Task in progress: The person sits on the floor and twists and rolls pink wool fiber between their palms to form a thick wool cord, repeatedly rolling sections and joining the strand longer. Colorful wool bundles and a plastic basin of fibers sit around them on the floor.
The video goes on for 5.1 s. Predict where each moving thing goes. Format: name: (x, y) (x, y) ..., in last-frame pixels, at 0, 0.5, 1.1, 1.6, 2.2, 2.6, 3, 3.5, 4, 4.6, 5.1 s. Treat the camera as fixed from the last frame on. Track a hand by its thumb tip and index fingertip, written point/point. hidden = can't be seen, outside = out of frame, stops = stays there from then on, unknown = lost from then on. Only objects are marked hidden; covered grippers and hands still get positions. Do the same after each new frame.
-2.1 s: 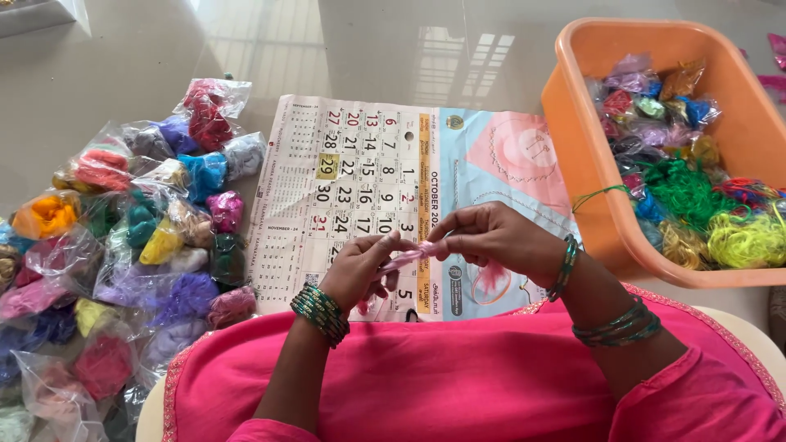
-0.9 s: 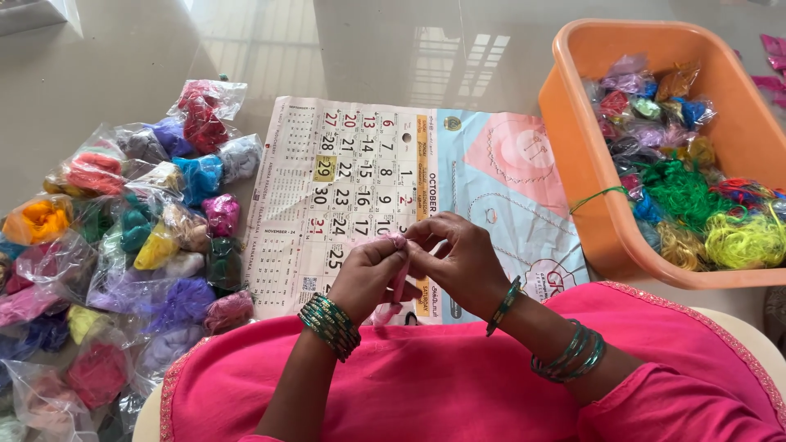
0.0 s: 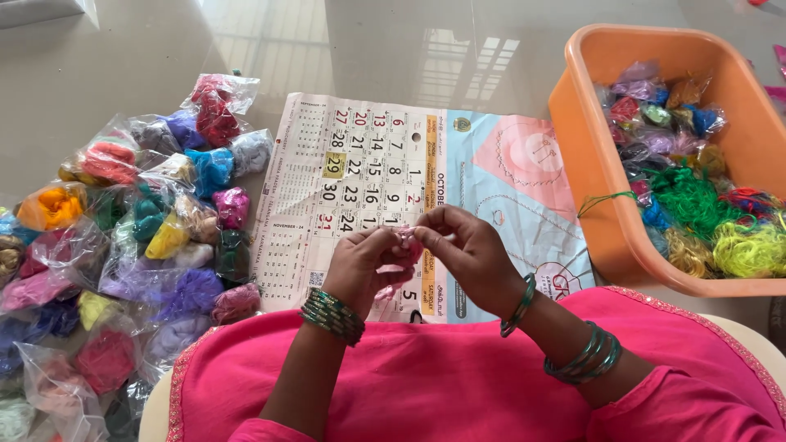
pink fiber strand: (405, 242) (404, 249) (401, 247) (399, 250) (403, 248) (398, 238) (400, 239) (403, 233) (427, 225) (406, 241) (393, 266)
left hand: (394, 231)/(402, 239) (400, 231)/(404, 232) (397, 228)/(401, 235) (400, 233)/(396, 238) (399, 232)/(403, 235) (386, 224)/(393, 230) (388, 226)/(394, 232) (378, 217)/(382, 223) (404, 227)/(405, 230) (393, 226)/(408, 232) (385, 231)/(398, 193)
right hand: (422, 237)/(421, 231) (416, 238)/(418, 230) (425, 231)/(423, 214) (414, 246)/(417, 238) (421, 235)/(423, 228) (425, 236)/(421, 214) (421, 231)/(414, 216) (428, 240)/(416, 242) (437, 225)/(456, 235) (502, 179)/(502, 163) (393, 299)/(382, 286)

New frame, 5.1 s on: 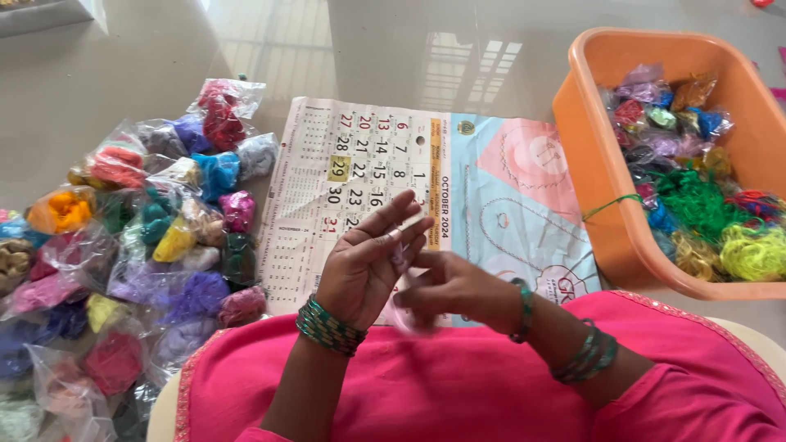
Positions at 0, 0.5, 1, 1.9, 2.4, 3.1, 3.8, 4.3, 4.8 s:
pink fiber strand: (403, 270) (454, 196) (449, 215) (433, 236) (430, 235) (422, 257) (420, 266) (429, 244) (425, 263)
left hand: (396, 235)/(409, 197) (332, 220)/(338, 196) (342, 228)/(343, 213) (392, 224)/(408, 227) (383, 218)/(400, 223) (411, 243)/(421, 247) (423, 244)/(424, 244) (431, 245)/(422, 236) (413, 238)/(424, 234)
right hand: (403, 304)/(392, 290) (503, 194)/(491, 194) (479, 205)/(471, 203) (471, 199)/(442, 234) (465, 209)/(444, 240) (427, 252)/(422, 241) (431, 255)/(441, 246) (431, 256)/(442, 239) (445, 244)/(448, 238)

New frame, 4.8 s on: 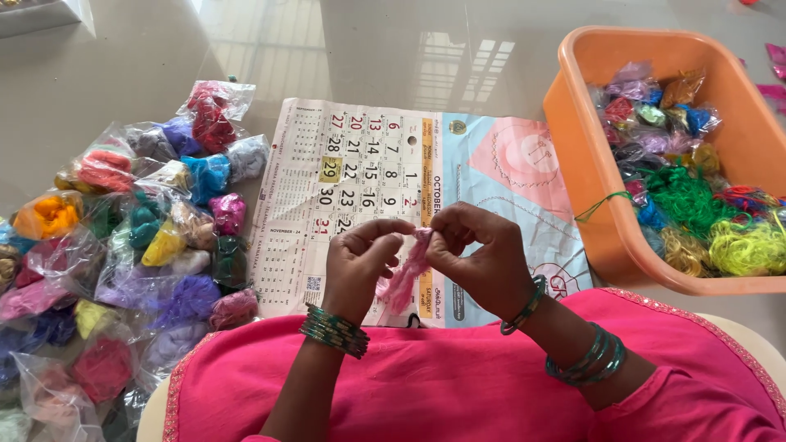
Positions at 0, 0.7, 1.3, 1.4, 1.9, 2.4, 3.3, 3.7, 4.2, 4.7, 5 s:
pink fiber strand: (411, 262) (401, 264) (401, 280) (398, 278) (398, 259) (400, 246) (402, 239) (398, 255) (390, 252) stops
left hand: (399, 236)/(410, 232) (399, 238)/(399, 245) (401, 253)/(393, 261) (399, 248)/(390, 257) (393, 235)/(393, 246) (377, 229)/(386, 234) (375, 224)/(392, 237) (381, 230)/(388, 240) (379, 223)/(384, 234) (378, 222)/(386, 233) (371, 218)/(387, 235)
right hand: (430, 242)/(433, 236) (424, 238)/(415, 236) (411, 268)/(418, 259) (409, 259)/(417, 250) (414, 249)/(405, 225) (423, 233)/(412, 227) (427, 225)/(414, 228) (419, 235)/(408, 238) (429, 225)/(417, 226) (402, 255)/(399, 243) (406, 251)/(399, 243)

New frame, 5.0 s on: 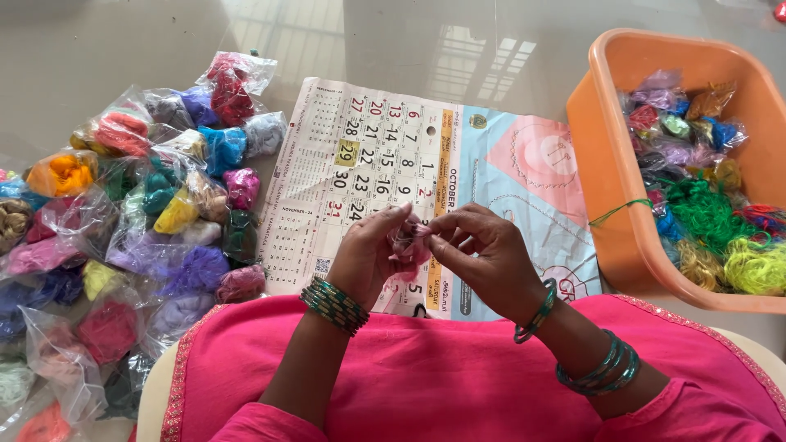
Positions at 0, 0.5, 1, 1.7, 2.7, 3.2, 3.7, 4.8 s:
pink fiber strand: (410, 243) (417, 236) (403, 246) (425, 246) (449, 225) (422, 240) (473, 238) (504, 174)
left hand: (399, 208)/(413, 226) (397, 216)/(397, 220) (393, 212)/(399, 217) (417, 238)/(413, 235) (361, 202)/(378, 205) (383, 199)/(408, 202) (425, 261)/(434, 246) (415, 240)/(421, 229)
right hand: (432, 244)/(425, 235) (442, 238)/(439, 226) (436, 250)/(431, 227) (449, 229)/(432, 215) (528, 190)/(510, 183) (439, 243)/(431, 225) (506, 189)/(487, 191) (677, 19)/(655, 18)

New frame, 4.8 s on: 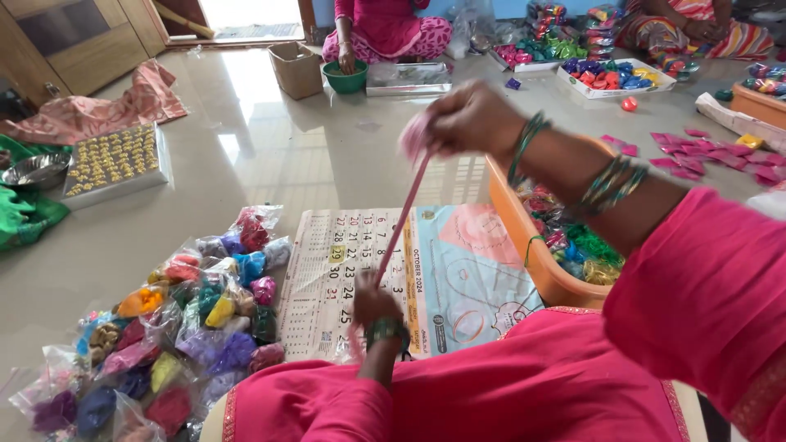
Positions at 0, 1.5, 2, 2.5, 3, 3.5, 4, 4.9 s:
pink fiber strand: (403, 216) (414, 171) (445, 174) (475, 173) (488, 186) (485, 226) (402, 276) (395, 263)
left hand: (370, 282)/(374, 274) (417, 259)/(400, 246) (407, 274)/(404, 269) (394, 276)/(404, 274) (401, 291)/(409, 285) (383, 274)/(380, 275) (384, 271)/(387, 268) (377, 260)/(376, 254)

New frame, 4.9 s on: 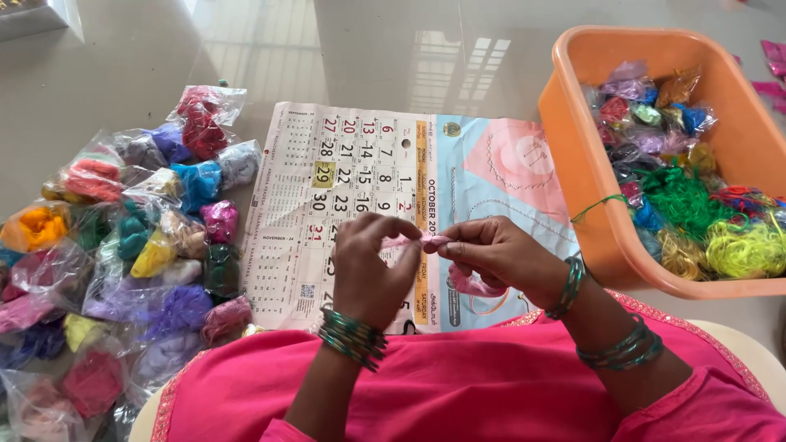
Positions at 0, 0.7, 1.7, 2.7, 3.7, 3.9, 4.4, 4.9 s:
pink fiber strand: (436, 248) (435, 245) (430, 245) (436, 258) (443, 251) (449, 257) (444, 266) (435, 235)
left hand: (412, 242)/(410, 233) (415, 240)/(419, 243) (417, 234)/(416, 238) (424, 247)/(427, 256) (398, 234)/(404, 239) (419, 237)/(427, 244) (419, 241)/(400, 252) (383, 224)/(386, 229)
right hand: (446, 247)/(432, 253) (443, 251)/(429, 245) (445, 242)/(432, 233) (445, 242)/(431, 233) (450, 234)/(437, 224) (446, 235)/(433, 227) (435, 245)/(420, 238) (452, 233)/(435, 227)

